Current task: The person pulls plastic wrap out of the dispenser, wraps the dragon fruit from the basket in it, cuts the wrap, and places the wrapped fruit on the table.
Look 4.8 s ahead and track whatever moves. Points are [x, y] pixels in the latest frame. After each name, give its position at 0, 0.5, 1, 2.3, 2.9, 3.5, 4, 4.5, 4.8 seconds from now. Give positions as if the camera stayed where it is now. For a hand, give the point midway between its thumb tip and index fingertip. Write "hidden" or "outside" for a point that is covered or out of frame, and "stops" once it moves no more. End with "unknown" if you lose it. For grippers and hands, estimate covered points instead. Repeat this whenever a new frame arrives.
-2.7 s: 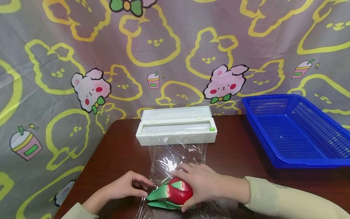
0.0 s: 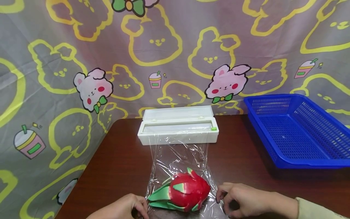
red and green dragon fruit: [183, 192] [183, 192] [183, 192] [182, 186] [182, 185] stops
clear plastic wrap sheet: [179, 172] [180, 172] [181, 171] [179, 166] stops
left hand: outside outside outside [158, 185] [153, 180] [157, 179] [162, 179] [158, 170] [163, 180]
right hand: [228, 217] [225, 213] [223, 208] [202, 178] [201, 176] [201, 176] stops

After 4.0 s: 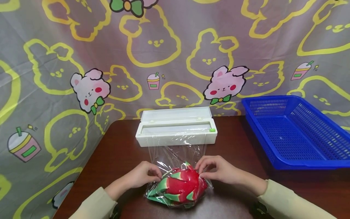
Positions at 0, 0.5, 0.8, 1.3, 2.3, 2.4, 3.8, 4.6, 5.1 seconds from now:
red and green dragon fruit: [180, 186] [180, 186] [180, 185] [181, 185] [181, 181] [180, 181] [181, 171] stops
clear plastic wrap sheet: [178, 167] [178, 167] [178, 167] [178, 166] [178, 163] [178, 163] [178, 159] stops
left hand: [161, 181] [156, 172] [161, 182] [169, 183] [168, 177] [169, 177] [167, 164] [173, 170] [172, 169]
right hand: [200, 177] [200, 176] [199, 175] [199, 174] [200, 172] [200, 175] [198, 161] [200, 161] [197, 167]

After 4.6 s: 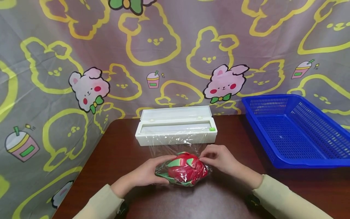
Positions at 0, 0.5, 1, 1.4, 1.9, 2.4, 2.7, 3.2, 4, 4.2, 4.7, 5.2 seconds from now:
red and green dragon fruit: [183, 170] [181, 168] [180, 168] [180, 166] [180, 165] [180, 163] [180, 162] [179, 161] [179, 154] stops
clear plastic wrap sheet: [179, 158] [178, 157] [178, 157] [177, 156] [178, 155] [178, 153] [178, 153] [177, 153] [177, 149] stops
left hand: [173, 170] [172, 168] [172, 167] [172, 164] [170, 162] [167, 158] [169, 165] [170, 163] [170, 152] stops
right hand: [200, 160] [197, 167] [197, 164] [196, 164] [192, 163] [192, 160] [192, 159] [190, 157] [190, 149] [190, 148] [199, 146] [195, 144]

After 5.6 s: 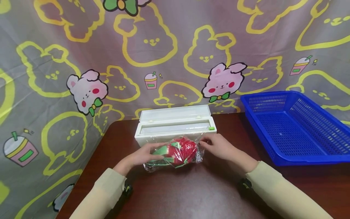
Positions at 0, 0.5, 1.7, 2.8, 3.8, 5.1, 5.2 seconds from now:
left hand: [167, 151] [167, 151] [166, 151] [167, 151] [145, 161] [149, 153] [150, 155]
right hand: [199, 145] [201, 154] [190, 149] [186, 151] stops

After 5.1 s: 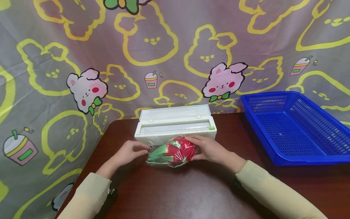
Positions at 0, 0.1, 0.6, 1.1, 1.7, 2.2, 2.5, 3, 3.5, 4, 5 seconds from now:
red and green dragon fruit: [176, 153] [176, 153] [176, 152] [177, 152] [177, 154] [178, 160] [177, 161] [178, 160] [176, 154] [175, 153] [176, 151]
left hand: [148, 153] [150, 154] [154, 151] [177, 149] [178, 151] [177, 157] [177, 159] [179, 156] [176, 146] [173, 143] [177, 150]
right hand: [187, 150] [187, 150] [187, 150] [187, 150] [190, 150] [192, 157] [193, 158] [195, 156] [188, 151] [186, 150] [185, 148]

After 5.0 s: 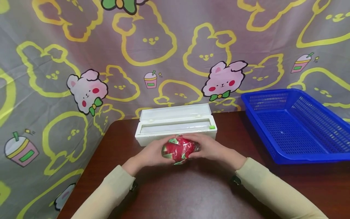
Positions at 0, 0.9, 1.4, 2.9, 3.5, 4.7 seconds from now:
left hand: [177, 150] [178, 149] [177, 149] [177, 149] [176, 149] [180, 138]
right hand: [185, 148] [184, 147] [184, 149] [195, 143] [193, 143] [210, 127]

